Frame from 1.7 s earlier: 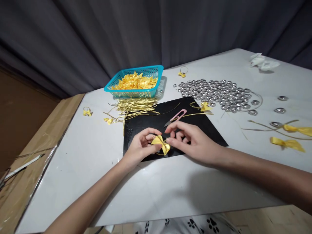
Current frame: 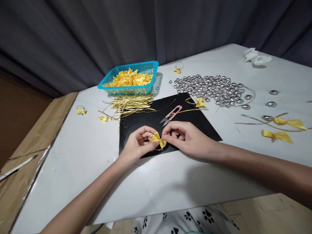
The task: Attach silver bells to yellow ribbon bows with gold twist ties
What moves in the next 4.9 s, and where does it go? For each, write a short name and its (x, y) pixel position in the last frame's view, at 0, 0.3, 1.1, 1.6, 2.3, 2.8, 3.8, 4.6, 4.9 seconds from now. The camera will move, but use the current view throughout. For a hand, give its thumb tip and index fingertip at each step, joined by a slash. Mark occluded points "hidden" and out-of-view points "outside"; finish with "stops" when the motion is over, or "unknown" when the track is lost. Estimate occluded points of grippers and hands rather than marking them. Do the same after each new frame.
left hand: (163, 142)/(157, 135) (162, 141)/(156, 133) (166, 141)/(156, 139) (163, 137)/(161, 140) (160, 134)/(159, 138) stops
right hand: (162, 137)/(163, 139) (163, 133)/(166, 136) (159, 137)/(160, 139) (160, 134)/(162, 138) (160, 133)/(161, 135) (159, 133)/(161, 136) (163, 130)/(162, 129) (160, 135)/(157, 136) (158, 134)/(158, 137)

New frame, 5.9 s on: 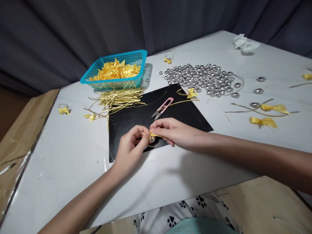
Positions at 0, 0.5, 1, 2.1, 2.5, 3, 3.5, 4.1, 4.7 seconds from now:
right hand: (149, 129)/(150, 135) (150, 132)/(153, 135) (152, 132)/(151, 134) (151, 133)/(153, 138) (151, 132)/(153, 137) (152, 131)/(153, 136) (151, 133)/(153, 136) stops

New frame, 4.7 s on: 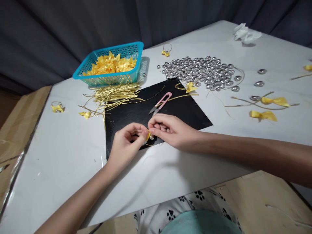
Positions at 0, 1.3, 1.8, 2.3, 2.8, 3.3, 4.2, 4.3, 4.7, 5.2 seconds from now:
left hand: (149, 131)/(148, 133) (148, 128)/(149, 133) (153, 132)/(147, 126) (150, 130)/(149, 133) (148, 127)/(147, 131) (147, 125)/(146, 130) (147, 127)/(147, 131) (147, 127)/(147, 131) (148, 127)/(149, 131) (150, 129)/(150, 133)

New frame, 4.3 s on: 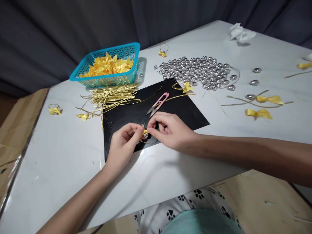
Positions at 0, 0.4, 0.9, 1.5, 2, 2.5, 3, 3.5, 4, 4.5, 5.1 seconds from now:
right hand: (148, 129)/(149, 131) (148, 129)/(147, 130) (149, 128)/(151, 132) (147, 127)/(148, 128) (148, 127)/(145, 127) (148, 128)/(144, 122) (147, 129)/(146, 126) (149, 126)/(149, 129) (148, 126)/(149, 130) (148, 126)/(148, 131) (149, 123)/(150, 124)

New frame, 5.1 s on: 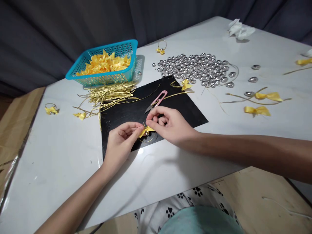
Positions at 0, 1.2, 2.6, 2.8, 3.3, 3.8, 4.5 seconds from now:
right hand: (147, 122)/(148, 122) (145, 125)/(147, 132) (146, 128)/(146, 132) (145, 127)/(146, 133) (146, 126)/(147, 134) (150, 128)/(148, 130) (149, 128)/(146, 128)

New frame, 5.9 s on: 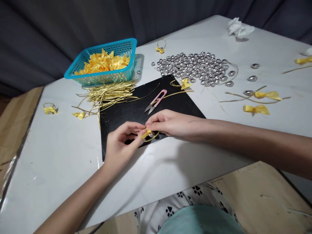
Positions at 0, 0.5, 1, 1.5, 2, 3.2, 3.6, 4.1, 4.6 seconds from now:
left hand: (148, 132)/(145, 129) (139, 136)/(148, 133) (138, 131)/(144, 132) (146, 131)/(144, 133) (143, 131)/(142, 134) (147, 132)/(147, 131) (145, 133)/(147, 132) (147, 132)/(148, 131) (146, 128)/(147, 130)
right hand: (145, 126)/(147, 134) (145, 126)/(147, 134) (145, 127)/(148, 134) (146, 125)/(147, 130) (144, 130)/(145, 130) (148, 130)/(149, 132) (149, 131)/(148, 130) (151, 127)/(152, 130) (149, 128)/(149, 128)

